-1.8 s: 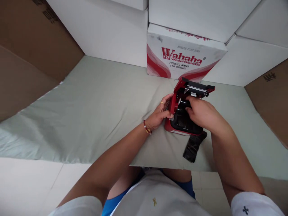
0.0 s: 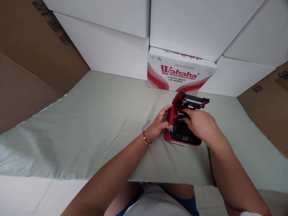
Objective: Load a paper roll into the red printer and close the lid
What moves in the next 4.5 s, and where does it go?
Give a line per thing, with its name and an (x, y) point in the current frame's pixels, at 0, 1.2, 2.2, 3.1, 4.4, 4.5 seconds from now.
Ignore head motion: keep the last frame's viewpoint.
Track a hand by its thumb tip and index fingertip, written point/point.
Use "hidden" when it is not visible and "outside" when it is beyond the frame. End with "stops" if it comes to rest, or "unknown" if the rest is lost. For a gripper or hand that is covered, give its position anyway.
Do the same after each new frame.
black paper roll: (184, 122) (183, 123) (183, 134) (183, 134) (182, 121) (182, 121)
left hand: (171, 127)/(172, 106) (184, 146)/(195, 144) (188, 145)/(194, 144) (174, 131)/(169, 102) (173, 127)/(173, 107) (173, 127)/(173, 107)
right hand: (186, 118)/(182, 113) (213, 124)/(206, 114) (195, 129)/(188, 121) (193, 149)/(188, 141) (186, 120)/(184, 114) (186, 120)/(185, 114)

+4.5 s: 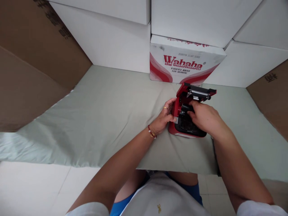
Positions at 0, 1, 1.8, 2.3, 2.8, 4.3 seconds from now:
black paper roll: (216, 157) (216, 157) (217, 149) (198, 122) (186, 119) (189, 121)
black paper roll: (186, 114) hidden (191, 154) stops
left hand: (177, 119)/(177, 100) (177, 119)/(177, 101) (176, 119)/(177, 101) (177, 118)/(178, 101) (176, 119)/(177, 101) (187, 140)/(197, 136)

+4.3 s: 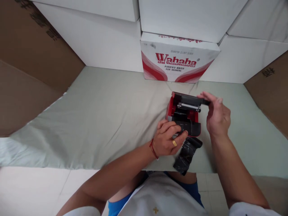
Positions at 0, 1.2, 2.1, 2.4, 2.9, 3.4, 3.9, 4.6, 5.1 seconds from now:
black paper roll: (182, 120) (182, 124) (182, 124) (178, 113) stops
left hand: (181, 139)/(191, 135) (171, 123)/(165, 100) (169, 119)/(165, 99) (170, 119)/(168, 100) (170, 117)/(168, 100) (170, 116)/(168, 101) (171, 116)/(170, 101) stops
right hand: (218, 101)/(199, 92) (208, 138)/(187, 130) (191, 110)/(187, 114) (186, 107)/(182, 108) (185, 105)/(182, 104) (183, 107)/(181, 104) (185, 110)/(184, 105) stops

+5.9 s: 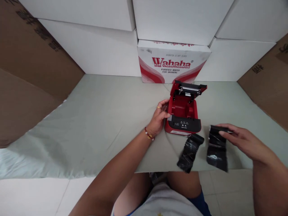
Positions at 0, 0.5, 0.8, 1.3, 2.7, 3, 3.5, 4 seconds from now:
black paper roll: (190, 151) (194, 154) (198, 124) (179, 111) (182, 115) (183, 123) (185, 117) (185, 117)
left hand: (170, 115)/(169, 101) (171, 115)/(169, 102) (171, 115)/(169, 102) (170, 116)/(169, 102) (184, 135)/(197, 131) (184, 134)/(193, 129) (167, 114)/(174, 109) (171, 116)/(163, 98)
right hand: (219, 131)/(214, 128) (201, 146)/(196, 141) (203, 118)/(197, 109) (185, 108)/(181, 103) (218, 93)/(197, 90) (205, 113)/(192, 113) (204, 114)/(193, 113) (205, 132)/(189, 130)

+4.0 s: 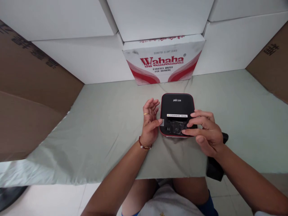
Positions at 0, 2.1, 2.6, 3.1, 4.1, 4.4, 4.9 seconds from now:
black paper roll: (215, 163) hidden (217, 148) (200, 146) (174, 115) (174, 116) (176, 117)
black paper roll: (177, 127) (210, 162) (193, 159) stops
left hand: (163, 120)/(154, 100) (164, 119)/(163, 103) (163, 119)/(162, 104) (162, 117)/(162, 105) (170, 134)/(174, 126) (175, 135)/(180, 129) (174, 135)/(181, 131)
right hand: (199, 137)/(183, 134) (193, 140)/(192, 127) (216, 135)/(212, 128) (190, 126)/(185, 119) (174, 107)/(172, 104) (206, 75)/(203, 77) (200, 100)/(190, 89)

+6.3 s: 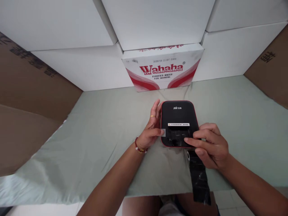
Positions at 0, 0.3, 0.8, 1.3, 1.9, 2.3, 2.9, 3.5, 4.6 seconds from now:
black paper roll: (179, 135) (179, 135) (179, 135) (176, 124) (181, 125) (196, 144) (220, 176) stops
black paper roll: (198, 174) (198, 174) (198, 174) (198, 174) (198, 174) (198, 174) (204, 175) (179, 121) (179, 120)
left hand: (166, 130)/(160, 100) (164, 130)/(158, 102) (165, 130)/(162, 105) stops
right hand: (195, 147)/(183, 140) (196, 147)/(183, 141) (182, 116)/(179, 121) (179, 116)/(178, 112) (183, 121)/(185, 118) unknown

